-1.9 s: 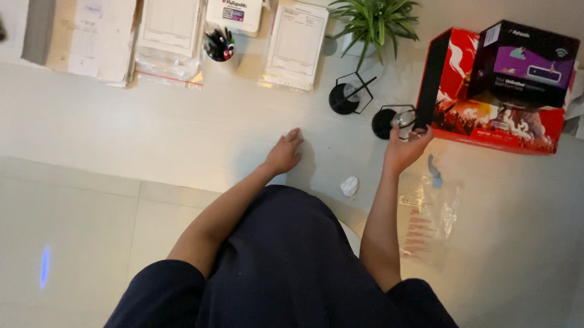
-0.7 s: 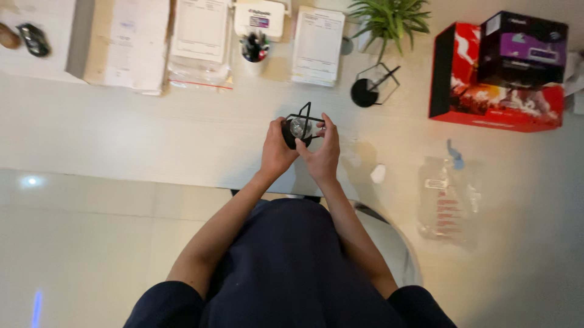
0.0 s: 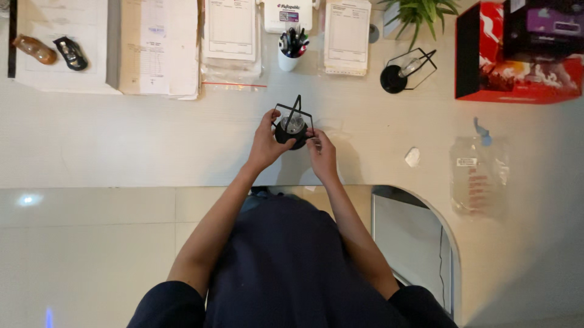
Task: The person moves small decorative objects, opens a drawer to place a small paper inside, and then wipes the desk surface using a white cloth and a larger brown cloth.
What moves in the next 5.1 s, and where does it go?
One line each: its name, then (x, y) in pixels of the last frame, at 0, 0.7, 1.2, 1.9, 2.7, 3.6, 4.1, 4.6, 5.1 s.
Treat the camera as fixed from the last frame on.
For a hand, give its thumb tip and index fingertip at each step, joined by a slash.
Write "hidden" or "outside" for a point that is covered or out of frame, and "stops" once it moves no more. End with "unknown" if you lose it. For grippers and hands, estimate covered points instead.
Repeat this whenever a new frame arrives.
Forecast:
black wire-frame lamp: (292, 127) (276, 164) (207, 180) (125, 178) (102, 162) outside outside outside outside
left hand: (294, 141)/(277, 111) (279, 167)/(261, 135) (229, 174)/(208, 142) (167, 171)/(149, 140) (148, 170)/(127, 134) (39, 154)/(10, 120) (40, 132)/(11, 102) (52, 144)/(46, 134) (48, 140)/(43, 134)
right hand: (309, 140)/(309, 130) (296, 163)/(295, 155) (253, 168)/(251, 162) (202, 174)/(202, 169) (183, 166)/(182, 162) (85, 153)/(83, 149) (88, 134)/(88, 129) stops

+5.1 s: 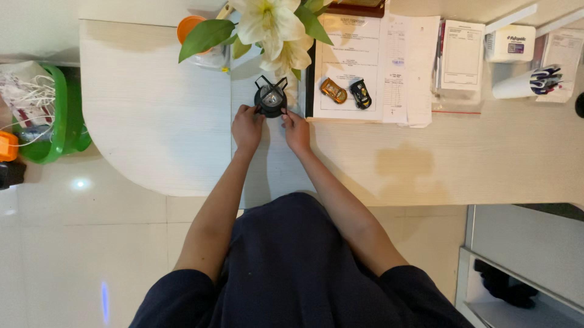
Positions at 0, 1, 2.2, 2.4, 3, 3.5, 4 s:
black wire-frame lamp: (270, 97) (273, 101) (288, 110) stops
left hand: (263, 116)/(258, 109) (262, 114)/(259, 110) (270, 136)/(253, 121) (285, 157)/(272, 141) (344, 176)/(344, 157) (401, 194)/(405, 178) (450, 188)/(457, 173)
right hand: (285, 116)/(283, 109) (286, 117)/(284, 111) (309, 138)/(311, 126) (326, 154)/(329, 140) (381, 191)/(393, 173) (420, 205)/(436, 191) (460, 202)/(468, 193)

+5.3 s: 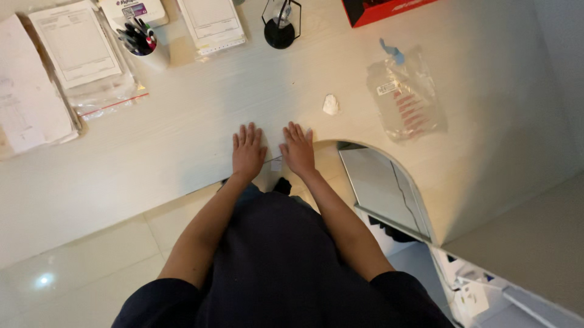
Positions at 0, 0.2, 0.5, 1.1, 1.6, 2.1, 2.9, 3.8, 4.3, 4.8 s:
black wire-frame lamp: (281, 26) (281, 26) (281, 26) (298, 21) (297, 24) (296, 28) (303, 32) (309, 39) stops
left hand: (265, 148)/(258, 128) (271, 141)/(265, 120) (281, 121)/(273, 99) (296, 48)/(284, 20) (299, 51)/(289, 30) (302, 51)/(290, 26) (313, 59)/(297, 32) (296, 86)/(286, 67) (298, 108)/(295, 85) (313, 102)/(319, 82)
right hand: (280, 146)/(286, 128) (285, 139)/(291, 120) (298, 123)/(301, 103) (324, 46)/(334, 25) (321, 40)/(318, 30) (314, 48)/(317, 24) (320, 57)/(324, 32) (355, 79)/(358, 65) (344, 109)/(352, 89) (355, 112)/(366, 96)

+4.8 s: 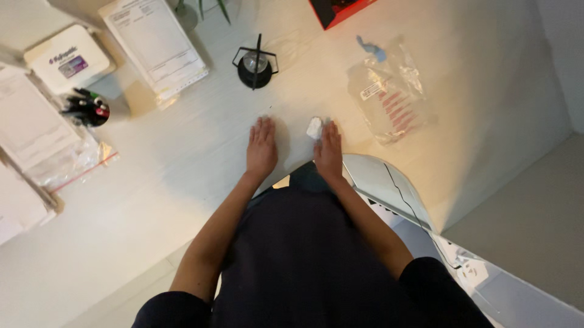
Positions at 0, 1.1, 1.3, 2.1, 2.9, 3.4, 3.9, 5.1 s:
red printed box stacked with a black box: (338, 10) outside outside outside outside stops
clear plastic bag with red print and blue tape: (391, 96) (391, 96) (391, 96) (391, 96) (391, 96) (389, 114) (357, 126) (363, 113)
left hand: (270, 144)/(271, 123) (334, 36)/(310, 18) (331, 29)/(307, 14) (328, 17)/outside (336, 74)/(321, 58) (333, 135)/(330, 120) (328, 124)/(315, 107) (325, 105)/(327, 102)
right hand: (317, 145)/(326, 126) outside outside outside (419, 23)/(435, 16) (413, 108)/(426, 101) (374, 129)/(376, 131) (394, 104)/(388, 101)

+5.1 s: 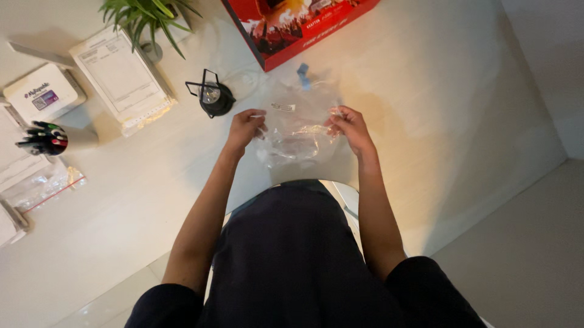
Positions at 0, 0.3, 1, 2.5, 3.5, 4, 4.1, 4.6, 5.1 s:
clear plastic bag with red print and blue tape: (297, 128) (295, 98) (308, 106) (310, 102) (301, 121) (306, 110) (307, 110) (303, 101) (301, 97)
left hand: (262, 119)/(266, 115) (250, 98)/(255, 89) (246, 87)/(249, 72) (254, 92)/(286, 97) (272, 102)/(274, 98) (279, 104)/(264, 86) (286, 117)/(265, 87) (282, 108)/(260, 76) (283, 106)/(286, 106)
right hand: (334, 117)/(330, 113) (349, 99)/(344, 92) (361, 96)/(360, 98) (326, 107)/(330, 102) (337, 105)/(336, 103) (352, 110)/(347, 113) (350, 107)/(347, 108) (320, 110)/(318, 96) (321, 108)/(316, 96)

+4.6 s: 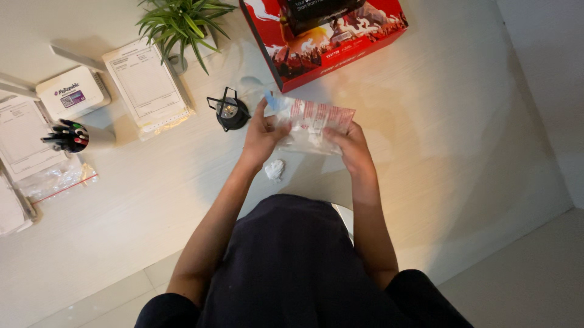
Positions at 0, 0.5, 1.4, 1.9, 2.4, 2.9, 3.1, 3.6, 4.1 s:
clear plastic bag with red print and blue tape: (308, 125) (307, 121) (308, 111) (299, 115) (297, 128) (292, 126) (294, 121) (294, 133) (301, 133)
left hand: (289, 127)/(271, 96) (290, 125)/(292, 125) (268, 114)/(286, 112) (293, 110)/(297, 110) (297, 129)/(301, 122) (289, 125)/(293, 117) (284, 122)/(289, 117) (277, 114)/(286, 112) (298, 136)/(300, 133)
right hand: (325, 131)/(324, 119) (326, 129)/(322, 118) (342, 126)/(343, 125) (336, 133)/(332, 119) (306, 133)/(306, 131) (297, 124)/(297, 121) (303, 124)/(298, 118) (305, 123)/(302, 126) (316, 123)/(311, 119)

